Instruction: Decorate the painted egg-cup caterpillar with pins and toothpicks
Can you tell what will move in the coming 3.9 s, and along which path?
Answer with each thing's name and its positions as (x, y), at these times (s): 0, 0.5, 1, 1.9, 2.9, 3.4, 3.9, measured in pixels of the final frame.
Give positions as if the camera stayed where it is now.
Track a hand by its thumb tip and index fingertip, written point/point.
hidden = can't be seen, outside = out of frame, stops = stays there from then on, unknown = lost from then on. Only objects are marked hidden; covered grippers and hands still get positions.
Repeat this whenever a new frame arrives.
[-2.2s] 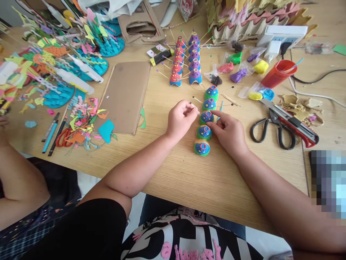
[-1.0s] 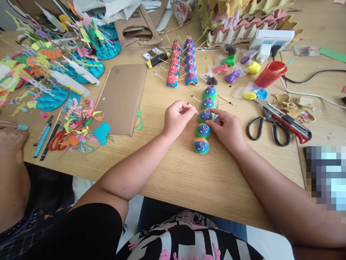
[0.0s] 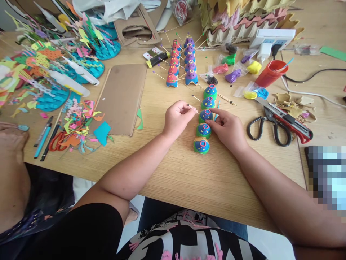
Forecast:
left hand: (195, 109)/(189, 111) (196, 110)/(190, 111) (196, 110)/(190, 112) (196, 111)/(191, 112) (196, 111)/(191, 112) (197, 111)/(193, 114) (199, 113)/(195, 116)

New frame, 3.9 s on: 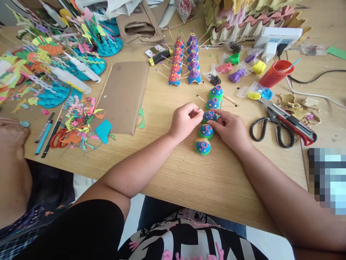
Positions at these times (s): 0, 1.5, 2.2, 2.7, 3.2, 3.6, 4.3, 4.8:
toothpick with black clay tip: (202, 112) (199, 93) stops
left hand: (202, 112)/(198, 116) (194, 114)/(195, 101) (203, 114)/(204, 119) (202, 110)/(203, 116) (212, 122)/(214, 115) (217, 122)/(214, 117) (215, 119)/(207, 116) (214, 115)/(211, 113)
right hand: (208, 121)/(208, 112) (212, 118)/(216, 112) (219, 123)/(217, 117) (219, 121)/(215, 114) (251, 98)/(233, 99) (260, 103)/(229, 92) (252, 107)/(243, 98) (249, 103)/(246, 103)

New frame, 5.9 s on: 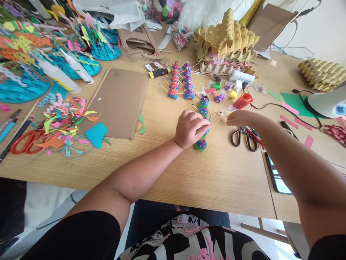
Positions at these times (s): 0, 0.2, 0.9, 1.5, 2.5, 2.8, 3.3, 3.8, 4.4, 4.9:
toothpick with black clay tip: (223, 119) (222, 120) (218, 126) (219, 124) (217, 124) (220, 125) (216, 125) stops
right hand: (229, 124)/(231, 124) (227, 128)/(232, 127) (222, 119)/(221, 124) (221, 123)/(218, 125) (219, 124)/(216, 127) (221, 123)/(218, 126) (217, 125)/(215, 128) stops

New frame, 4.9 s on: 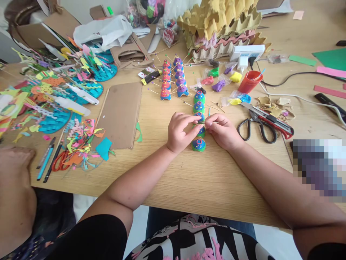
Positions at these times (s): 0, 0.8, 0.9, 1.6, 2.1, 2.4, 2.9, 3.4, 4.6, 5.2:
left hand: (202, 124)/(201, 118) (202, 124)/(202, 119) (201, 123)/(201, 118) (199, 122)/(200, 122) (197, 120)/(201, 117) (200, 122)/(200, 114) (201, 123)/(201, 117) (198, 121)/(199, 124) (199, 121)/(200, 120) (195, 119)/(196, 117)
right hand: (206, 123)/(208, 125) (205, 123)/(206, 124) (205, 123)/(206, 124) (201, 125)/(204, 129) (202, 124)/(203, 128) (202, 125)/(203, 128) (201, 126)/(203, 129) (199, 127)/(202, 131) (199, 126)/(202, 131) (208, 118)/(207, 115)

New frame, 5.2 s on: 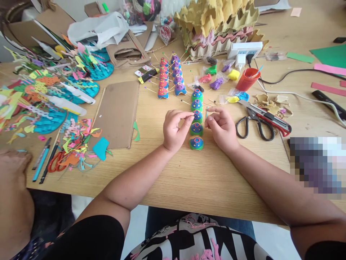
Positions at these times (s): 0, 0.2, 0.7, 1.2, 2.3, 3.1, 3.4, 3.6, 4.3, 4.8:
toothpick with black clay tip: (197, 117) (201, 120) (202, 122) stops
left hand: (193, 117)/(193, 115) (199, 122)/(200, 118) (201, 124)/(202, 118) (202, 125)/(201, 123) (202, 125)/(201, 120) (197, 120)/(198, 119) (196, 119)/(197, 118) (197, 120)/(198, 119) (200, 122)/(200, 119) (202, 123)/(200, 123)
right hand: (205, 116)/(205, 113) (204, 119)/(200, 121) (204, 121)/(204, 125) (201, 122)/(202, 129) (202, 121)/(201, 128) (206, 118)/(204, 125) (205, 122)/(204, 131) (205, 123)/(204, 132) (206, 124)/(206, 133) (206, 123)/(207, 132)

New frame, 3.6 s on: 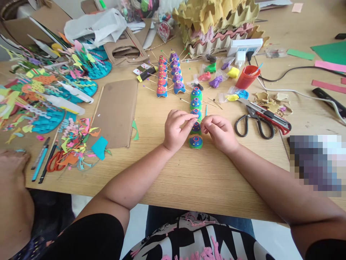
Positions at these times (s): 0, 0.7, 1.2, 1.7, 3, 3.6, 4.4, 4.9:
left hand: (196, 119)/(197, 117) (199, 121)/(199, 117) (201, 122)/(199, 121) (198, 119)/(197, 122) (198, 120)/(196, 123) (193, 117)/(192, 122) (194, 118)/(192, 123) (201, 124)/(197, 126)
right hand: (204, 121)/(204, 130) (205, 122)/(205, 132) (205, 121)/(206, 131) (204, 122)/(206, 132) (203, 123)/(203, 131) (208, 113)/(206, 123) (198, 123)/(199, 129) (203, 116)/(202, 121)

